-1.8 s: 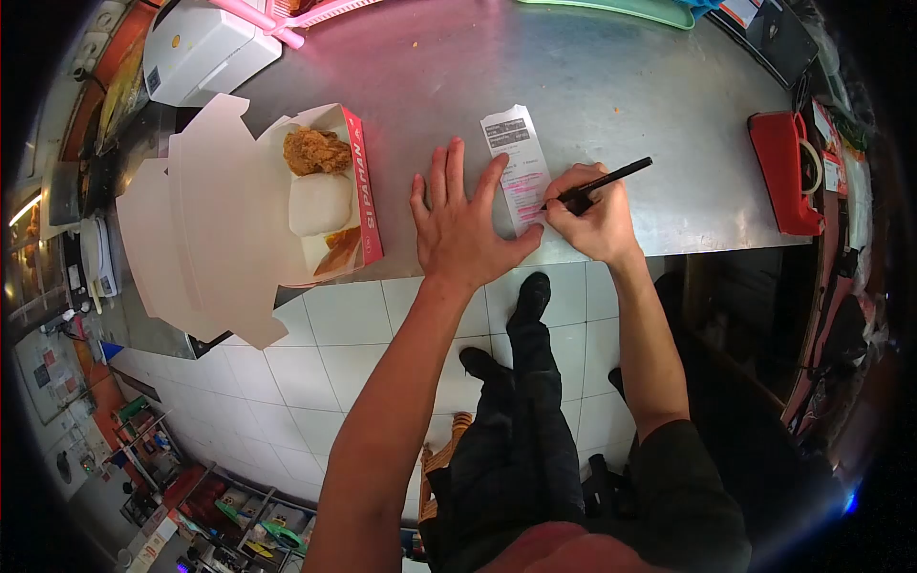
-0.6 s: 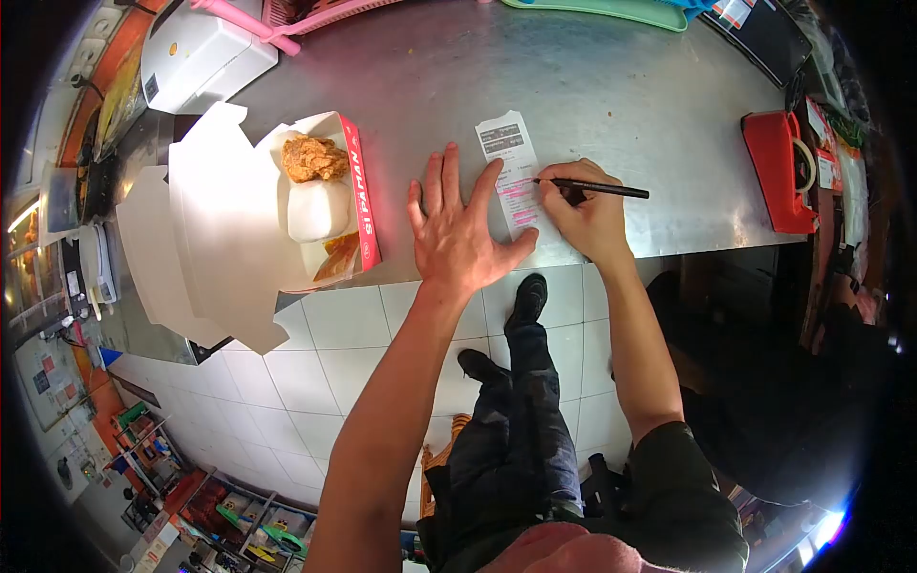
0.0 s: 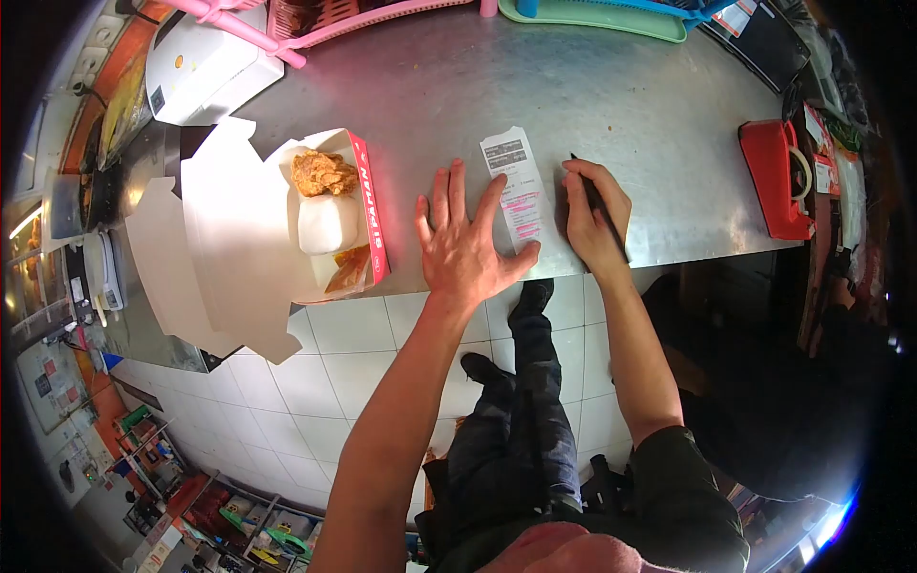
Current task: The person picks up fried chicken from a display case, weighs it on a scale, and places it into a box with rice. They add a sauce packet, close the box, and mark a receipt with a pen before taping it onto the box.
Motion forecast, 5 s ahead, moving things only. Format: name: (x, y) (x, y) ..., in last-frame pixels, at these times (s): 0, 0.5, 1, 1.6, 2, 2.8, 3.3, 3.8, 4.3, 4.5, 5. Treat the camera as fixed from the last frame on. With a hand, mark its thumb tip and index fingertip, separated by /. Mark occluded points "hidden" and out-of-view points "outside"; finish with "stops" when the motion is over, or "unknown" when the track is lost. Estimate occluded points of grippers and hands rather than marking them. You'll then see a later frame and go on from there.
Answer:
black pen: (600, 208) (575, 157) (570, 149) (542, 62) stops
white and red chicken meal box: (325, 218) (325, 218) (325, 218) (312, 222) (350, 235) (390, 235) (367, 225) (378, 223) (387, 221) (379, 223) (375, 227)
left hand: (525, 246)/(501, 180) (527, 251)/(507, 176) (532, 249)/(506, 174) (414, 324)/(424, 316) (320, 309)/(307, 281) (300, 274)/(304, 259) (273, 209)/(273, 169) (308, 177)/(269, 197) (289, 163)/(282, 180) (280, 142)/(299, 121) (284, 139)/(296, 137)
right hand: (574, 176)/(569, 167) (589, 190)/(615, 127) (588, 188)/(614, 122) (364, 167)/(341, 131) (411, 221)/(414, 200) (454, 211)/(471, 200) (438, 197)/(434, 147) (412, 168)/(438, 141) (438, 167)/(456, 163) (435, 161)/(440, 128) (441, 156)/(400, 124)

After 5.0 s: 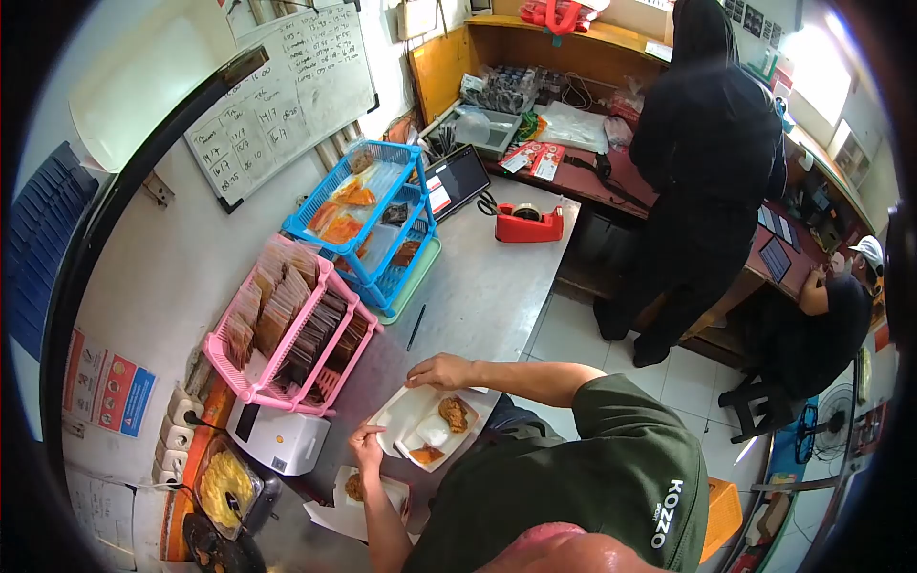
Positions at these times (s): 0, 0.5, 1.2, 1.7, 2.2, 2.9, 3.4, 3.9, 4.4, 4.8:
white and red chicken meal box: (431, 427) (432, 428) (429, 426) (438, 430) (440, 428) (474, 362) (495, 312) (494, 323) (492, 328) (478, 365)
left hand: (375, 428)/(379, 423) (384, 416)/(380, 421) (381, 445)/(383, 433) (425, 461)/(416, 451) (420, 448)/(398, 444) (448, 381)/(436, 379) (472, 328)/(466, 333) (472, 334)/(468, 343) (467, 336)/(468, 335) (444, 380)/(447, 374)
right hand: (426, 383)/(410, 386) (419, 396)/(411, 392) (430, 385)/(420, 383) (474, 408)/(459, 407) (449, 403)/(453, 392) (488, 323)/(492, 334) (511, 271)/(505, 273) (507, 291)/(498, 288) (506, 300)/(495, 299) (496, 333)/(486, 327)

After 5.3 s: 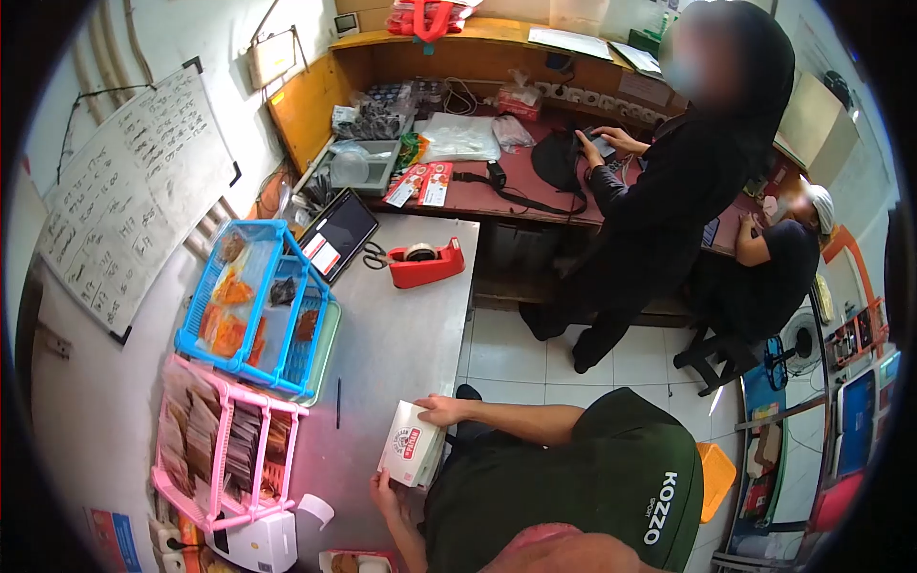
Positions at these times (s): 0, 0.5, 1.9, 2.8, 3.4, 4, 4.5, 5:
white and red chicken meal box: (413, 446) (405, 453) (399, 408) (405, 330) (405, 316) (403, 364) (401, 409) (397, 406)
left hand: (383, 469)/(385, 471) (396, 479)/(379, 473) (417, 421)/(414, 417) (426, 341)/(425, 341) (423, 330)/(420, 327) (424, 384)/(421, 383) (427, 424)/(421, 422) (428, 423)/(423, 409)
right hand: (420, 417)/(413, 409) (427, 441)/(407, 421) (438, 392)/(414, 378) (449, 227)/(451, 230) (468, 266)/(467, 272) (429, 365)/(431, 365) (428, 410)/(417, 403) (428, 411)/(414, 397)

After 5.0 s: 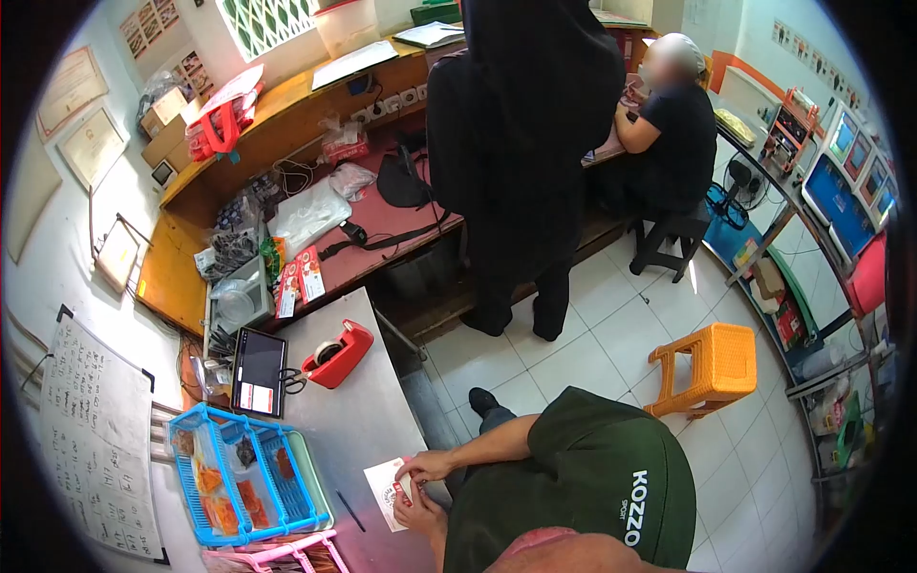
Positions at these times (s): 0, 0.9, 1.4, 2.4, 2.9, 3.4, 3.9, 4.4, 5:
white and red chicken meal box: (391, 491) (393, 492) (394, 488) (371, 474) stops
white and red chicken meal box: outside outside outside outside outside outside (444, 572) (442, 570) outside
left hand: (422, 493)/(411, 484) (416, 483)/(406, 486) (421, 492)/(408, 495) outside outside outside outside outside outside
right hand: (415, 483)/(396, 479) (419, 482)/(399, 478) (422, 485)/(400, 478) outside outside (402, 569)/(368, 566) (400, 564)/(391, 561) (404, 570)/(395, 569) outside

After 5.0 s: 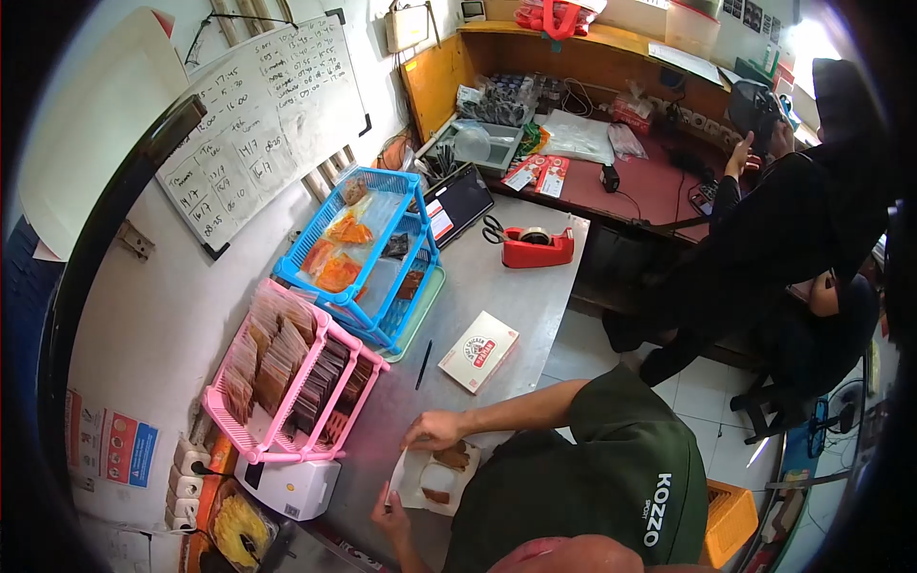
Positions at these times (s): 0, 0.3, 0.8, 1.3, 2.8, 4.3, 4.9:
left hand: (394, 492)/(386, 483) (388, 495)/(384, 486) (393, 492)/(392, 486) (413, 516)/(406, 500) (422, 485)/(427, 482) (459, 512)/(440, 499) (457, 511)/(440, 498)
right hand: (414, 449)/(405, 449) (416, 447)/(401, 452) (419, 451)/(410, 448) (445, 442)/(429, 449) (447, 428)/(443, 426) (481, 464)/(466, 460) (482, 469)/(465, 464)

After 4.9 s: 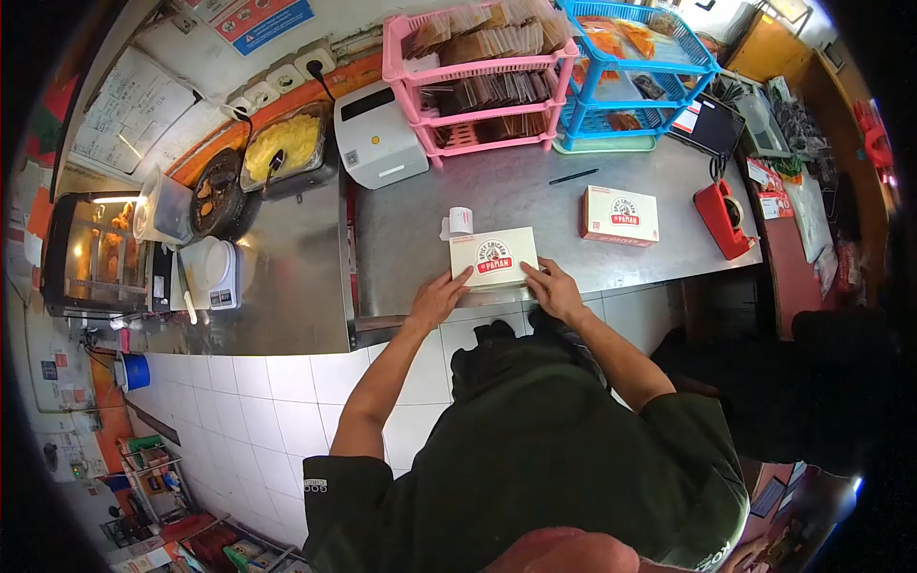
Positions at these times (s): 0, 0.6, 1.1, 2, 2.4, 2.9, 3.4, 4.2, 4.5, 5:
white paper receipt: (457, 222) (457, 222) (457, 222) (457, 222) (457, 222) (457, 222) (457, 222) (547, 237) (585, 227) (635, 199)
white and red chicken meal box: (493, 259) (498, 258) (552, 259) (600, 239) (599, 240) (597, 241) (597, 240) (597, 242) (648, 221) (676, 194)
left hand: (468, 291)/(471, 268) (493, 290)/(497, 282) (551, 290)/(552, 286) (603, 272)/(603, 266) (601, 270)/(597, 267) (589, 275)/(604, 267) (613, 267)/(609, 261) (548, 233)/(552, 233) (590, 217)/(591, 213) (641, 181)/(645, 179)
right hand: (528, 284)/(524, 265) (566, 280)/(565, 261) (743, 236)/(742, 239) (683, 272)/(677, 265) (610, 267)/(614, 245) (610, 269)/(614, 247) (612, 273)/(614, 246) (622, 251)/(625, 241) (674, 226)/(675, 212) (691, 189)/(696, 179)

